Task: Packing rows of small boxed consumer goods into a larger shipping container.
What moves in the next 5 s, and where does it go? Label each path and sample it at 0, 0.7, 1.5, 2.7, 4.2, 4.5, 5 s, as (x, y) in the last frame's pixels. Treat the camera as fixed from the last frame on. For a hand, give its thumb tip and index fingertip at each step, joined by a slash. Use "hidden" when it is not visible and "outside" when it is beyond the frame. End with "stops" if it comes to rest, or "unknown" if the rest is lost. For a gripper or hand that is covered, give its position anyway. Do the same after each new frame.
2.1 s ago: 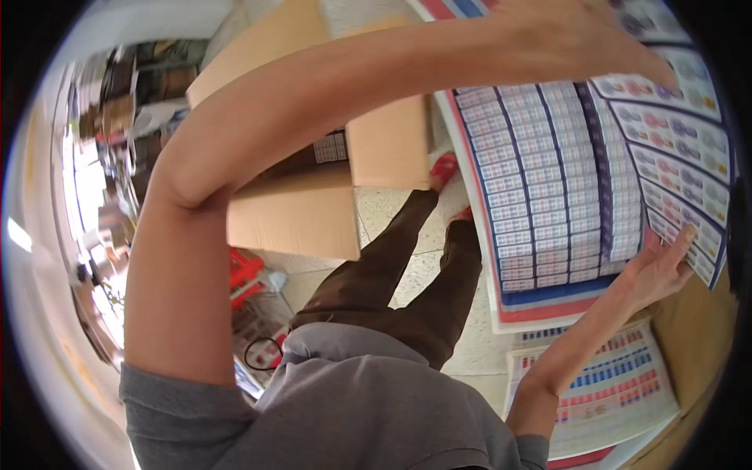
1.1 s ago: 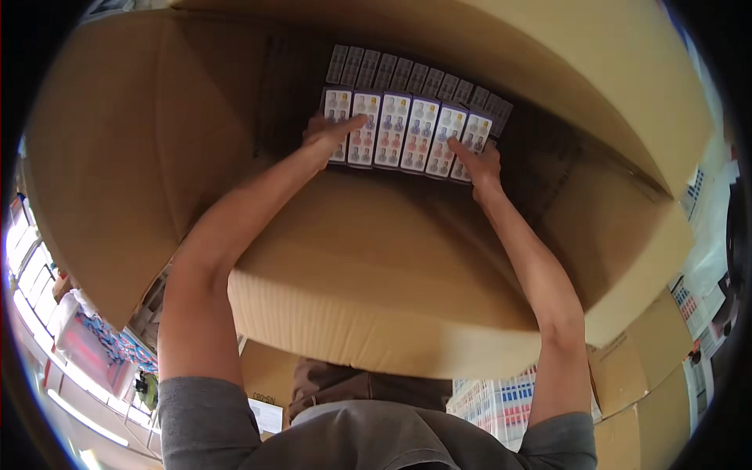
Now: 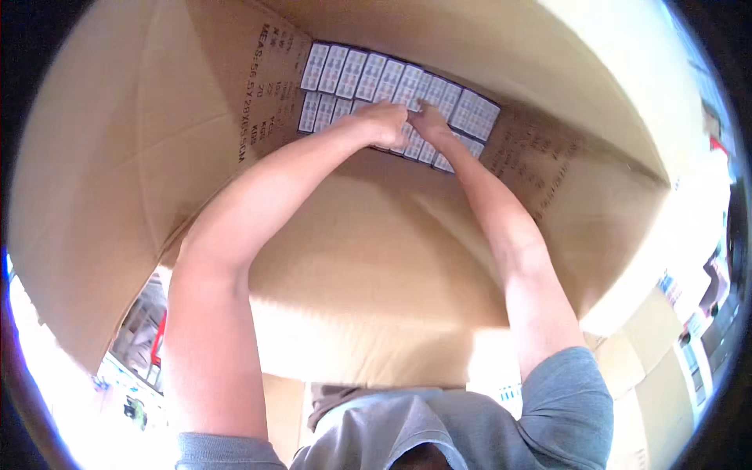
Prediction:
large open cardboard carton: (382, 164) (350, 116) (335, 107) (385, 104) (329, 113) (311, 141) (390, 190)
left hand: (401, 143)/(395, 122) (302, 210)/(289, 193) (227, 186)/(212, 206) (271, 163)/(254, 176) (199, 174)/(192, 174) (183, 227)/(177, 228) (274, 195)/(232, 191)
right hand: (401, 114)/(419, 103) (473, 152)/(474, 149) (448, 126)/(453, 133) (503, 175)/(500, 184) (485, 105)/(480, 104) (457, 160)/(454, 160) (494, 249)/(495, 245)

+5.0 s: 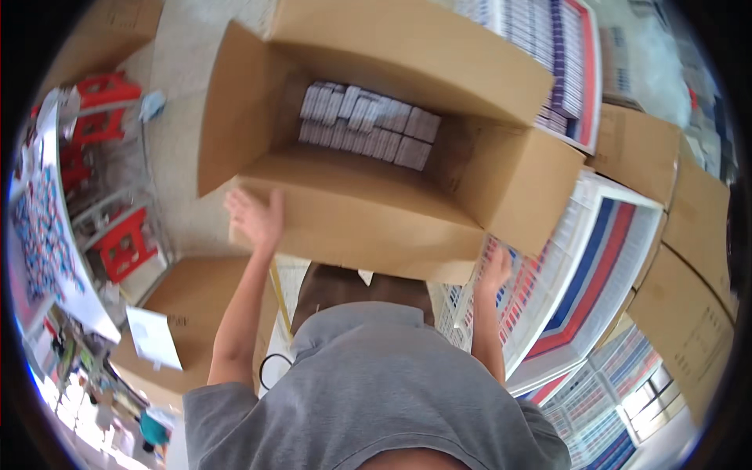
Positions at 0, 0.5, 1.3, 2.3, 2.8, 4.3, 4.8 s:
row of six small purple-and-white boxes: (343, 107) (343, 107) (388, 105) (409, 75) (327, 103) hidden hidden
group of three small purple-and-white boxes: hidden hidden hidden hidden hidden (442, 84) (396, 92)
left hand: (276, 194)/(233, 190) (291, 256)/(241, 204) (364, 85)/(347, 91) (425, 107)/(409, 107) (333, 120)/(315, 112) (444, 80)/(426, 67) (391, 91)/(371, 84)
right hand: (497, 249)/(497, 245) (460, 131)/(481, 128) (407, 164)/(421, 145) (419, 141)/(443, 122) (348, 165)/(370, 144) (473, 176)/(467, 176) (411, 125)/(402, 128)

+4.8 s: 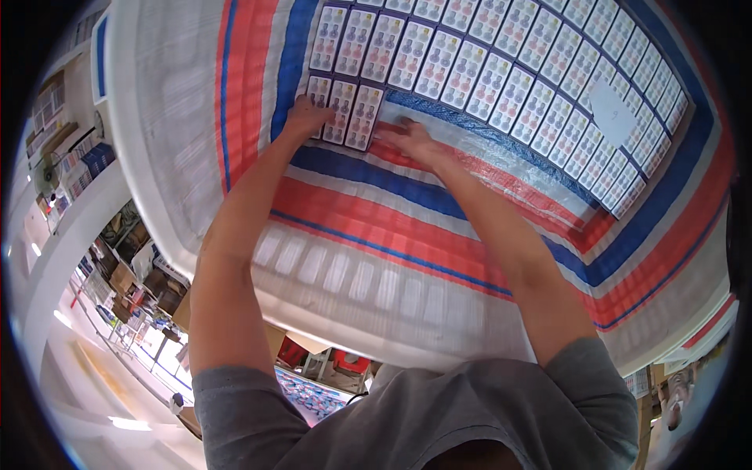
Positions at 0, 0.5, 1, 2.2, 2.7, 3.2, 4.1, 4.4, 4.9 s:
group of three small purple-and-white boxes: (342, 113) (339, 126) (363, 119) (359, 113) stops
left hand: (340, 110)/(326, 103) (332, 137)/(305, 131) (363, 127)/(334, 117) (562, 214)/(563, 193) (554, 155)/(545, 127) (556, 144)/(542, 125) (552, 134)/(549, 108) (553, 153)/(557, 125) (537, 161)/(546, 135)
right hand: (392, 133)/(405, 120) (357, 154)/(374, 133) (380, 155)/(393, 136) (608, 214)/(625, 194) (616, 189)/(623, 189) (620, 188)/(633, 188) (626, 194)/(645, 191) (616, 206)/(633, 193) (615, 210)/(618, 188)

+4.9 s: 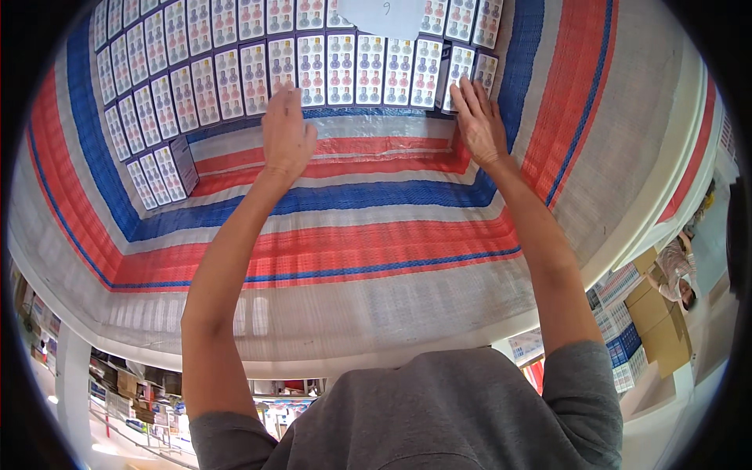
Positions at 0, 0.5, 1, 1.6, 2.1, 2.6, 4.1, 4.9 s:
single small purple-and-white box: (183, 99) (183, 99) (183, 99) (183, 99) (183, 99) (183, 99) (187, 97) (168, 147)
left hand: (308, 121)/(301, 89) (400, 130)/(409, 94) (406, 139)/(414, 108) (332, 127)/(319, 90) (340, 146)/(316, 97) (262, 136)/(250, 115) (200, 124)/(182, 106) (168, 182)/(151, 152)
right hand: (469, 113)/(457, 86) (467, 116)/(454, 87) (406, 102)/(384, 74) (380, 95)/(352, 79) (288, 100)/(256, 90) (274, 91)/(243, 90) (262, 99)/(237, 88) (266, 97)/(238, 85)

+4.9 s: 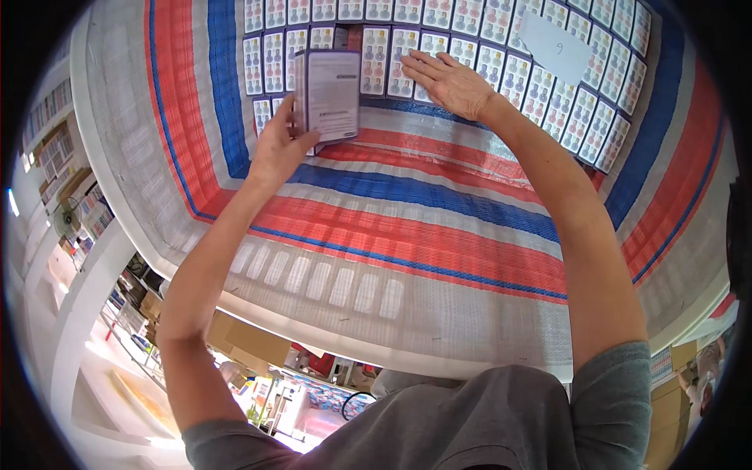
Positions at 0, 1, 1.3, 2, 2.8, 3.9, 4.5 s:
single small purple-and-white box: (329, 96) (400, 81) (401, 93) (407, 116) (221, 353) stops
long row of small purple-and-white boxes: (513, 82) (487, 103) (488, 111) (492, 136) (205, 319) (210, 320) (214, 317)
left hand: (320, 130)/(303, 95) (367, 68)/(363, 80) (370, 80)/(369, 86) (373, 104)/(359, 102) (221, 349)/(230, 346) (228, 348)/(238, 339) (228, 351)/(241, 338)
right hand: (430, 88)/(407, 66) (581, 136)/(579, 136) (580, 147)/(578, 144) (605, 180)/(603, 168) (165, 271)/(173, 240) (168, 291)/(178, 254) (175, 280)/(183, 246)

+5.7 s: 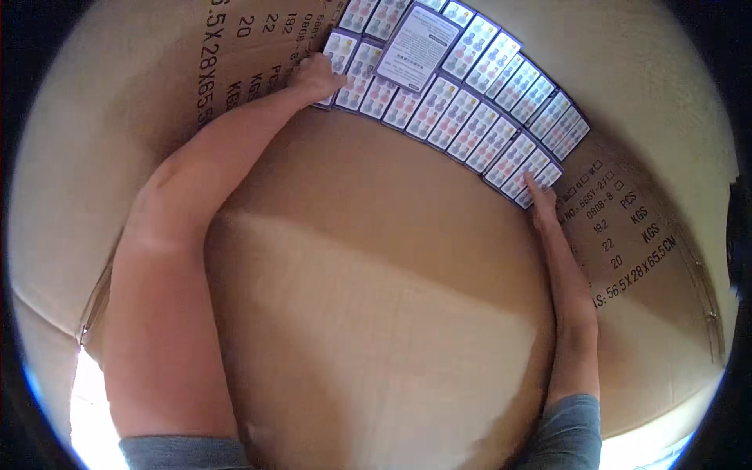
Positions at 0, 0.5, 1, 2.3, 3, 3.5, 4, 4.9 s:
single small purple-and-white box: (418, 47) (418, 47) (468, 39) (582, 199) (549, 195) (565, 204) hidden hidden
long row of small purple-and-white boxes: (454, 120) (458, 121) (465, 114) (511, 146) (495, 135) (495, 135) (495, 135) hidden
left hand: (348, 79)/(324, 68) (348, 72)/(344, 67) (446, 56)/(425, 22) (520, 194)/(541, 187) (497, 179)/(519, 169) (496, 186)/(495, 182) (346, 83)/(348, 70) (512, 162)/(518, 149)
right hand: (526, 174)/(533, 175) (527, 179)/(537, 175) (527, 173)/(542, 174) (571, 200)/(606, 196) (540, 161)/(563, 142) (540, 167)/(558, 146) (387, 148)/(400, 129) (453, 211)/(454, 209)

